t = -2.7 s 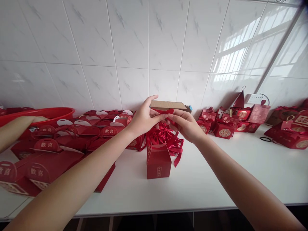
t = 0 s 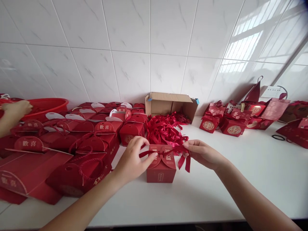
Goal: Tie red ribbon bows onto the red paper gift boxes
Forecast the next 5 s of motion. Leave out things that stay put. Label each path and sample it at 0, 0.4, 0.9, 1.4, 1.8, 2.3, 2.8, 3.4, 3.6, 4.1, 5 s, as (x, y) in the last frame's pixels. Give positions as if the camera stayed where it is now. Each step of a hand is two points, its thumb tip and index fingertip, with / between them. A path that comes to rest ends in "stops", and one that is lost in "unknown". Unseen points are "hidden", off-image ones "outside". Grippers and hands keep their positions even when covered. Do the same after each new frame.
red gift box with gold lettering: (161, 166) (161, 166) (161, 166) (161, 166) (165, 171) (162, 172) (162, 174) (163, 177) (163, 176) (164, 174) (158, 178)
red satin ribbon: (165, 152) (173, 145) (162, 148) (163, 150) (159, 149) (163, 145) (162, 154) (162, 155) (162, 155) (162, 153) (165, 160)
left hand: (155, 153)/(150, 148) (166, 145)/(165, 139) (157, 146)/(155, 137) (153, 148)/(147, 157) (154, 146)/(147, 149) (177, 120)/(176, 125) (161, 151)/(160, 152) (159, 156)/(159, 157) (157, 156)/(158, 157) (158, 152)/(159, 153) (159, 156)/(161, 155)
right hand: (184, 144)/(187, 153) (185, 145)/(184, 151) (166, 147)/(170, 153) (168, 148)/(167, 154) (163, 151)/(162, 154) (163, 152)/(165, 162) (162, 151)/(164, 161) (164, 151)/(166, 150) (164, 154)/(160, 153) (162, 153)/(161, 161) (174, 158)/(168, 158)

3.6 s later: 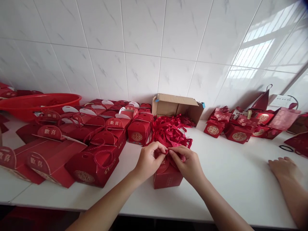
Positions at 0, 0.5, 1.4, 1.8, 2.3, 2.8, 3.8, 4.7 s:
red gift box with gold lettering: (168, 173) (169, 171) (163, 174) stops
red satin ribbon: (168, 153) (168, 151) (171, 158) (171, 159) (171, 164) (172, 164) (171, 163) (171, 159)
left hand: (163, 153)/(164, 155) (165, 150)/(166, 151) (166, 153)/(167, 152) (164, 155)/(166, 155) (159, 150)/(164, 151) (163, 151)/(163, 155) (156, 146)/(156, 154) (170, 153)/(166, 157)
right hand: (170, 152)/(166, 151) (168, 150)/(167, 158) (180, 157)/(174, 156) (169, 150)/(170, 147) (175, 156)/(162, 158) (176, 158)/(162, 162) (176, 160)/(163, 165) (175, 156)/(172, 157)

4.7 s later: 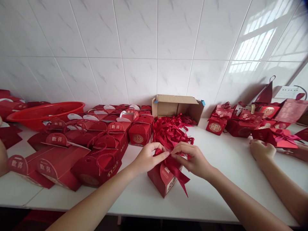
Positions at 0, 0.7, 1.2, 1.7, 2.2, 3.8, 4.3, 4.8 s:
red gift box with gold lettering: (163, 176) (165, 177) (165, 176) (165, 176) (165, 176) (187, 163) (232, 137) (232, 137)
red satin ribbon: (170, 159) (173, 158) (173, 156) (172, 156) (173, 156) (195, 149) (235, 127) (235, 127)
left hand: (169, 153)/(165, 157) (171, 157)/(164, 159) (171, 156)/(168, 158) (172, 160)/(168, 160) (173, 157)/(170, 158) (151, 157)/(156, 161) (149, 170)/(147, 156) (122, 172)/(126, 154)
right hand: (175, 155)/(171, 157) (178, 151)/(179, 151) (180, 149)/(183, 149) (180, 149)/(183, 150) (180, 149)/(183, 149) (194, 174)/(204, 145) unknown

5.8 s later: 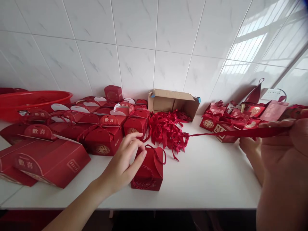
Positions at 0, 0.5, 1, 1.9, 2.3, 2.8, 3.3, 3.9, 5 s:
red gift box with cord handles: (148, 169) (148, 169) (149, 169) (150, 171) (148, 173) (146, 172) (153, 177) (155, 178) (157, 173)
red satin ribbon: hidden hidden (238, 170) (199, 191) (177, 185) (174, 158) (172, 184) (171, 185) (159, 159)
left hand: (144, 154)/(145, 155) (144, 147)/(144, 140) (147, 186)/(149, 185) (150, 157)/(152, 161) (144, 146)/(146, 149) (133, 161)/(130, 154) (137, 162)/(131, 153) (139, 165)/(134, 157) (130, 155)/(132, 148)

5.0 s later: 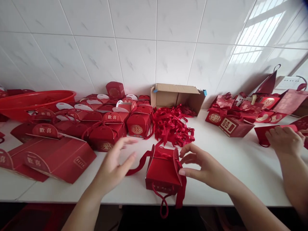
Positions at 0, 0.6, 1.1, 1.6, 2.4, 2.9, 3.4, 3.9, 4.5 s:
red satin ribbon: (164, 156) (164, 158) (165, 159) (166, 157) (167, 157) (169, 157) (168, 152) (169, 157) (176, 124)
left hand: (134, 152)/(136, 144) (146, 146)/(148, 144) (150, 152)/(152, 150) (149, 149)/(146, 140) (149, 153)/(146, 150) (146, 173)/(150, 173) (117, 140)/(114, 142) (125, 107)/(127, 101) (179, 95)/(180, 108)
right hand: (181, 171)/(184, 159) (187, 159)/(187, 160) (185, 168)/(185, 165) (192, 158)/(196, 168) (190, 159)/(193, 163) (188, 168)/(183, 173) (214, 140)/(211, 137) (223, 101)/(214, 100) (184, 96)/(178, 101)

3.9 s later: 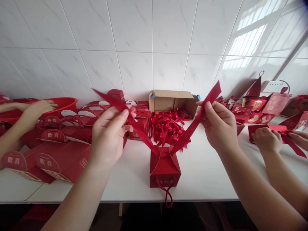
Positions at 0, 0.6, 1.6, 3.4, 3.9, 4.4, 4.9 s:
red satin ribbon: (164, 151) (168, 124) (165, 125) (164, 157) (175, 149) (165, 151) (163, 152)
left hand: (128, 112)/(129, 107) (168, 102)/(171, 112) (151, 119)/(152, 114) unknown
right hand: (205, 105)/(199, 104) (173, 102)/(170, 106) (185, 125)/(176, 124) (184, 159)/(190, 168) (186, 147)/(186, 157) (169, 153)/(168, 158) (168, 155)/(166, 160)

